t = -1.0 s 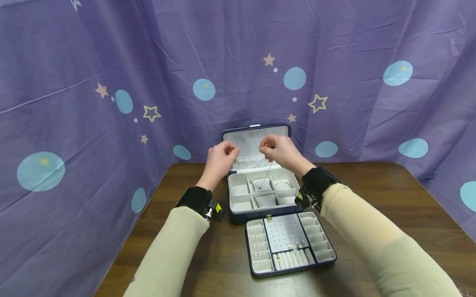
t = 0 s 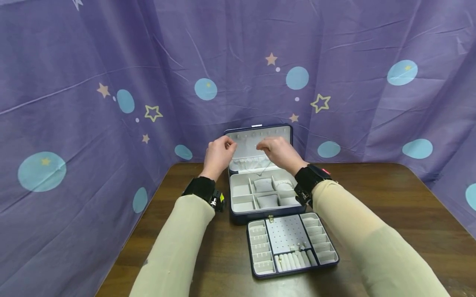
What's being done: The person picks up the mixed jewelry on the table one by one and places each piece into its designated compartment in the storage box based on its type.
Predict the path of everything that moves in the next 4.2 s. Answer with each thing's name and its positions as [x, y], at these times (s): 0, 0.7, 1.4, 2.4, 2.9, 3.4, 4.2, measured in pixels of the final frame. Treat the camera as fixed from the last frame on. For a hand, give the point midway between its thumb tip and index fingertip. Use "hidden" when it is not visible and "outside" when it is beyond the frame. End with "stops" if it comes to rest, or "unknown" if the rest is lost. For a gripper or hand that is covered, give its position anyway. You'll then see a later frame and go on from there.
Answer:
thin silver pendant necklace: [251, 164] [249, 158] [247, 157] stops
right hand: [253, 149] [254, 142] [252, 141] [249, 145] [248, 145] [246, 150] [244, 158]

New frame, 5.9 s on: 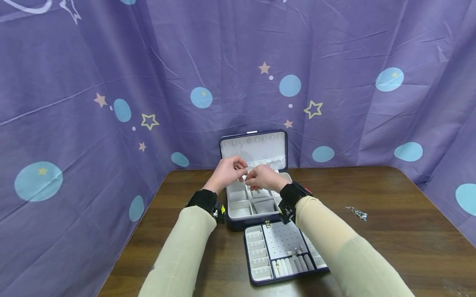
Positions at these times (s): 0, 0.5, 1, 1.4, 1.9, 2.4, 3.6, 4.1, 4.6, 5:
thin silver pendant necklace: [246, 172] [247, 173] [248, 173] [246, 172] [247, 169] [247, 170] [250, 172] [250, 171] [250, 168] [248, 163]
left hand: [241, 170] [242, 171] [243, 172] [241, 165] [233, 165] [226, 166] [226, 170] stops
right hand: [241, 185] [240, 185] [241, 185] [243, 184] [245, 181] [245, 179] [245, 174] [245, 172] [244, 169] [243, 163]

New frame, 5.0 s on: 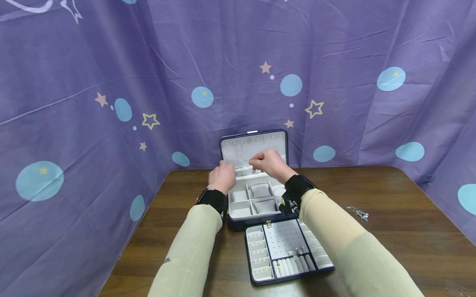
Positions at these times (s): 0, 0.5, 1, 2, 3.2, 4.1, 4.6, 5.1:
thin silver pendant necklace: [249, 163] [245, 158] [244, 158] [239, 154] stops
right hand: [244, 163] [239, 157] [240, 156] [237, 146] [240, 155] [255, 161] [271, 164] [286, 167]

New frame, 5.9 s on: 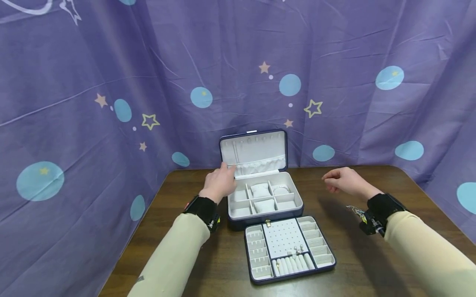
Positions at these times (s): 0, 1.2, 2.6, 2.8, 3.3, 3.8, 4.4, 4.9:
silver chain with blue charms: [358, 213] [359, 213] [361, 215] [359, 214] [349, 210] [334, 192] [315, 186] [308, 187]
left hand: [230, 173] [224, 193] [223, 203] [223, 204] [224, 203] [225, 205] [226, 207] [233, 197]
right hand: [318, 181] [349, 211] [359, 216] [358, 216] [350, 206] [334, 188] [314, 181] [306, 181]

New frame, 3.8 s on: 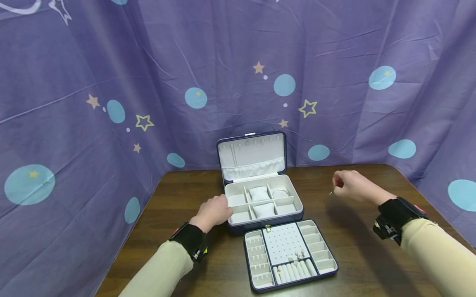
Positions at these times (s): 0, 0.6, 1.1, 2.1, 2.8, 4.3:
silver chain with blue charms: [332, 192] [313, 186] [306, 187] [286, 189] [282, 192] [271, 193]
left hand: [222, 207] [223, 209] [230, 199] [280, 188] [276, 187] [269, 183]
right hand: [331, 189] [312, 181] [304, 182] [284, 186] [283, 188] [277, 188]

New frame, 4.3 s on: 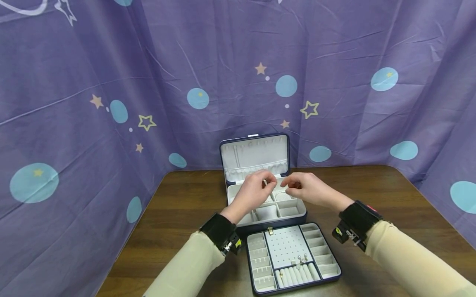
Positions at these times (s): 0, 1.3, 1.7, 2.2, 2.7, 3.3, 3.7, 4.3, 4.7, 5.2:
silver chain with blue charms: [273, 193] [276, 199] [276, 202] [277, 200] [273, 194] [267, 192] [269, 184] [265, 180] [258, 176] [255, 173]
left hand: [270, 183] [269, 187] [268, 187] [267, 184] [264, 177] [261, 168] [257, 166] [252, 159] [245, 156] [240, 152]
right hand: [279, 189] [276, 188] [276, 187] [275, 184] [271, 178] [267, 171] [266, 168] [263, 162] [256, 161] [251, 160]

